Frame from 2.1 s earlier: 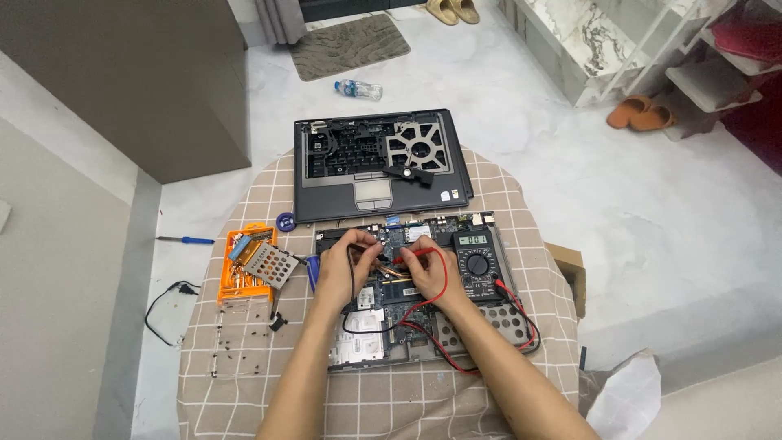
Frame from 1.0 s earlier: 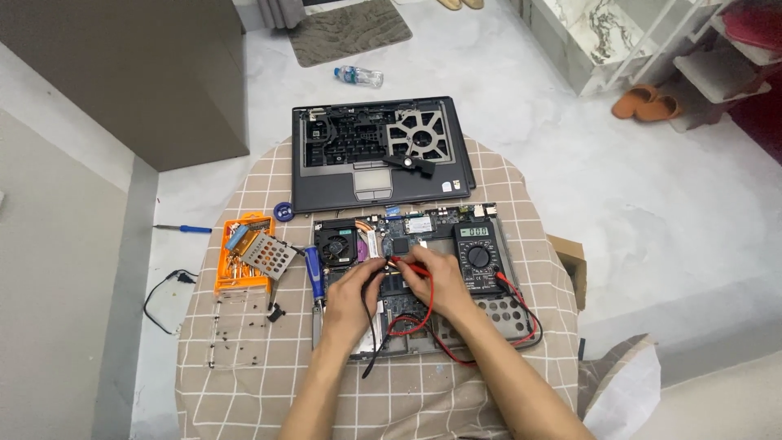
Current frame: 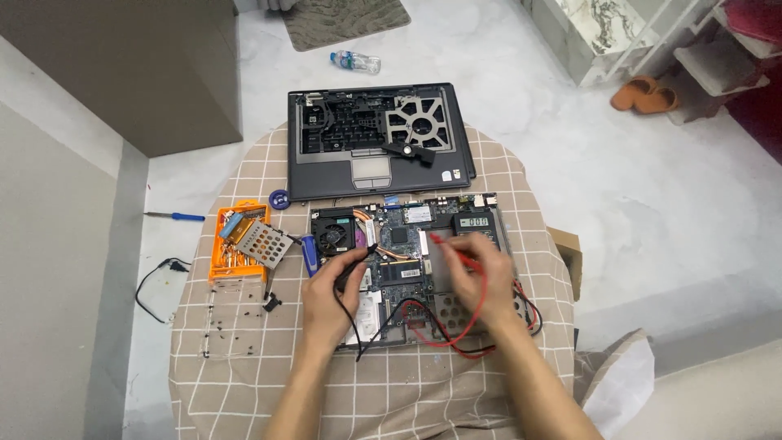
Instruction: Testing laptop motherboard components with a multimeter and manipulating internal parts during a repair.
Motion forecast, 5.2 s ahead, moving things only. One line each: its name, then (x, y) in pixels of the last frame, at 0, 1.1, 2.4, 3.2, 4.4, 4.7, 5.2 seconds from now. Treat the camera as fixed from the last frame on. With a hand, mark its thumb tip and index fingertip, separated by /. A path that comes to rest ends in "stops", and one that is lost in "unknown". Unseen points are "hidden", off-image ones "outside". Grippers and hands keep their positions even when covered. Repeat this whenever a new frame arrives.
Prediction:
red multimeter probe: (455, 252) (414, 259) (414, 262) (415, 265) (416, 264) (413, 264) (408, 268)
black multimeter probe: (359, 259) (379, 261) (376, 260) (377, 263) (385, 265) (384, 266) (395, 274)
left hand: (363, 268)/(367, 257) (384, 265)/(389, 255) (380, 266)/(383, 251) (383, 267)/(384, 252) (388, 273)/(394, 258) (389, 270)/(397, 259) (399, 276)/(406, 256)
right hand: (443, 247)/(446, 246) (404, 260)/(409, 258) (404, 265)/(405, 259) (409, 265)/(402, 259) (411, 265)/(410, 260) (407, 266)/(406, 261) (405, 268)/(402, 257)

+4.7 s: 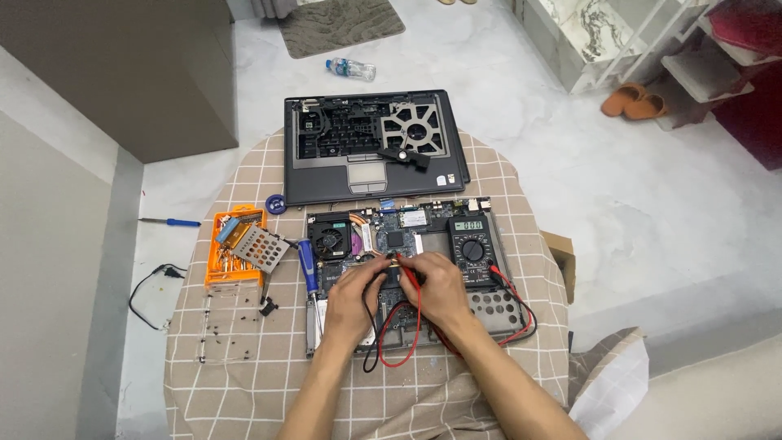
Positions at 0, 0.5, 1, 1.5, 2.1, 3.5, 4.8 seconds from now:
red multimeter probe: (407, 269) (402, 273) (398, 273) (396, 265) (393, 265) (392, 278) (392, 274)
black multimeter probe: (378, 271) (388, 279) (387, 280) (386, 280) (381, 279) (389, 261) (391, 261)
left hand: (383, 275)/(390, 264) (393, 281)/(400, 261) (392, 282)/(395, 263) (397, 282)/(400, 273) (396, 283)/(397, 273) (399, 286)/(392, 280) (390, 283)/(389, 286)
right hand: (401, 271)/(400, 266) (399, 273)/(396, 263) (404, 274)/(396, 263) (419, 276)/(414, 263) (490, 271)/(491, 270) (397, 269)/(391, 262) (400, 266)/(396, 261)

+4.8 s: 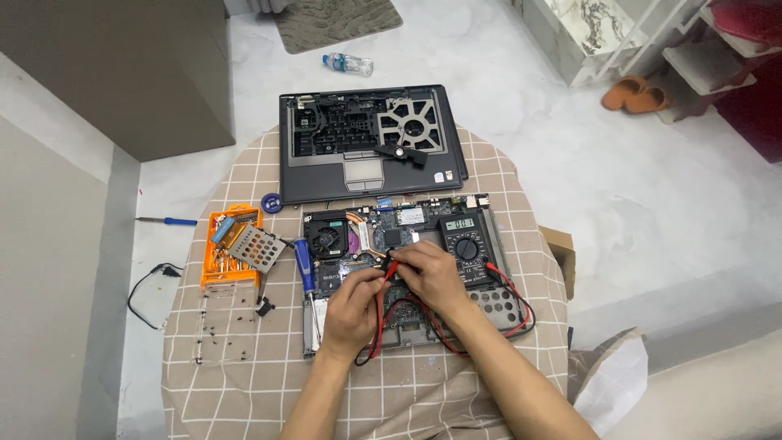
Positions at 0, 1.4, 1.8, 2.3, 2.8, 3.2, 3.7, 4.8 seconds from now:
red multimeter probe: (389, 273) (384, 275) (401, 277) (408, 268) stops
black multimeter probe: (387, 259) (388, 261) (397, 258) (390, 266) (384, 260) (388, 266) (393, 274) (398, 279)
left hand: (387, 281)/(385, 285) (385, 275)/(384, 281) (402, 295)/(400, 293) (384, 268)/(397, 258) (392, 259)/(399, 255) (394, 266)/(405, 262) (400, 277)/(410, 266) (408, 277)/(415, 264)
right hand: (396, 264)/(393, 259) (392, 262)/(386, 258) (404, 276)/(405, 265) (397, 271)/(412, 272) (397, 271)/(411, 270) (398, 268)/(410, 269) (423, 271)/(413, 266) (462, 254)/(476, 247)

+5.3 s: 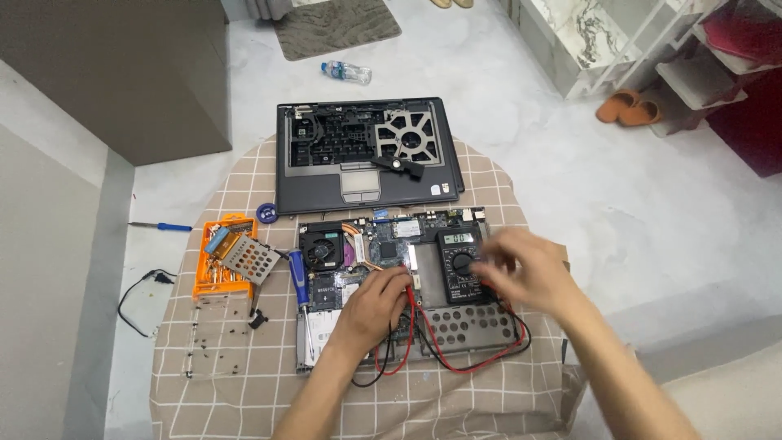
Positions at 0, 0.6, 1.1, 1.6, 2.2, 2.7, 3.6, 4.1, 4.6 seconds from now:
red multimeter probe: (407, 282) (406, 288) (401, 290) (378, 258) (406, 211) (400, 212) (408, 221) stops
black multimeter probe: (395, 293) (394, 294) (389, 296) (376, 252) (340, 237) (353, 240) stops
left hand: (404, 295)/(410, 281) (403, 295)/(408, 280) (396, 293)/(408, 276) (384, 256)/(386, 245) (360, 233)/(354, 231) (365, 241)/(363, 234) (365, 241)/(368, 238) stops

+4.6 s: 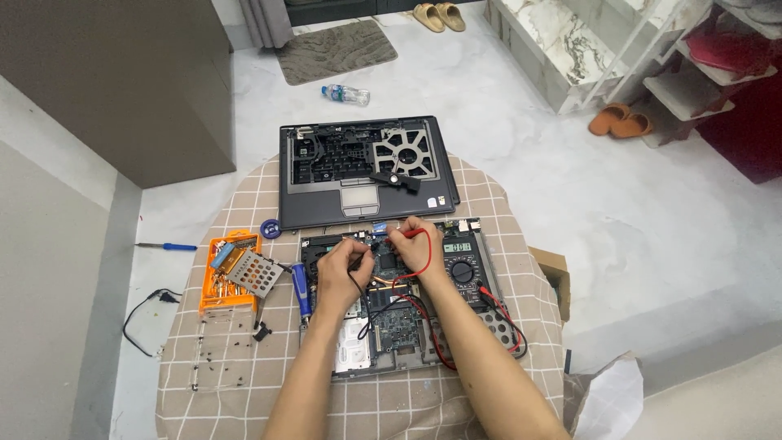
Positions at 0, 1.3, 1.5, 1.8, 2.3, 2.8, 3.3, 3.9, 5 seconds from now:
red multimeter probe: (408, 233) (400, 235) (399, 236) (402, 237) (398, 237) (399, 249) (390, 235) (401, 227) (408, 231)
black multimeter probe: (358, 258) (357, 258) (356, 259) (358, 258) (378, 267) (389, 232) (388, 247) (346, 241) (356, 250)
left hand: (368, 257)/(369, 254) (369, 260)/(368, 255) (369, 260)/(368, 256) (369, 260)/(369, 255) (388, 262)/(393, 251) (399, 243)/(406, 244) (396, 230)/(395, 227) (359, 242)/(355, 238) (367, 253)/(368, 248)

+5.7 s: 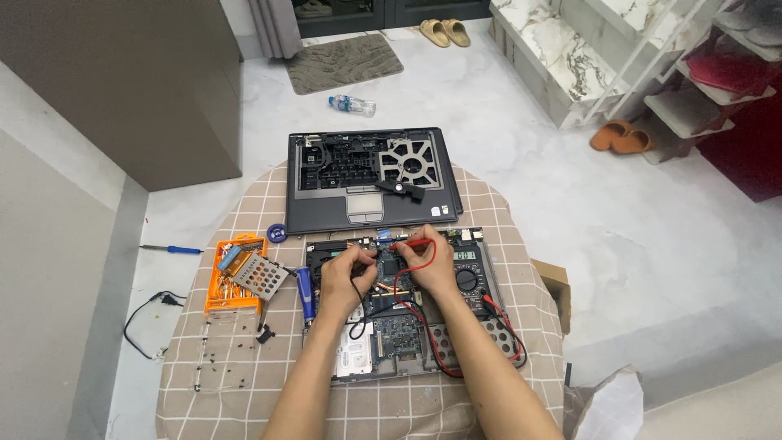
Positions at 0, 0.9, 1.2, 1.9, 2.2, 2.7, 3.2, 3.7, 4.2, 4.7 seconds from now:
black multimeter probe: (363, 264) (358, 265) (359, 267) (345, 248) stops
left hand: (373, 272)/(372, 268) (371, 271)/(370, 268) (371, 272)/(370, 269) (361, 245)/(352, 248) stops
right hand: (398, 247)/(407, 244) (397, 264)/(404, 259) (397, 263)/(404, 258) (399, 254)/(408, 247) (397, 252)/(406, 244) (396, 249)/(406, 233) (399, 243)/(413, 232) stops

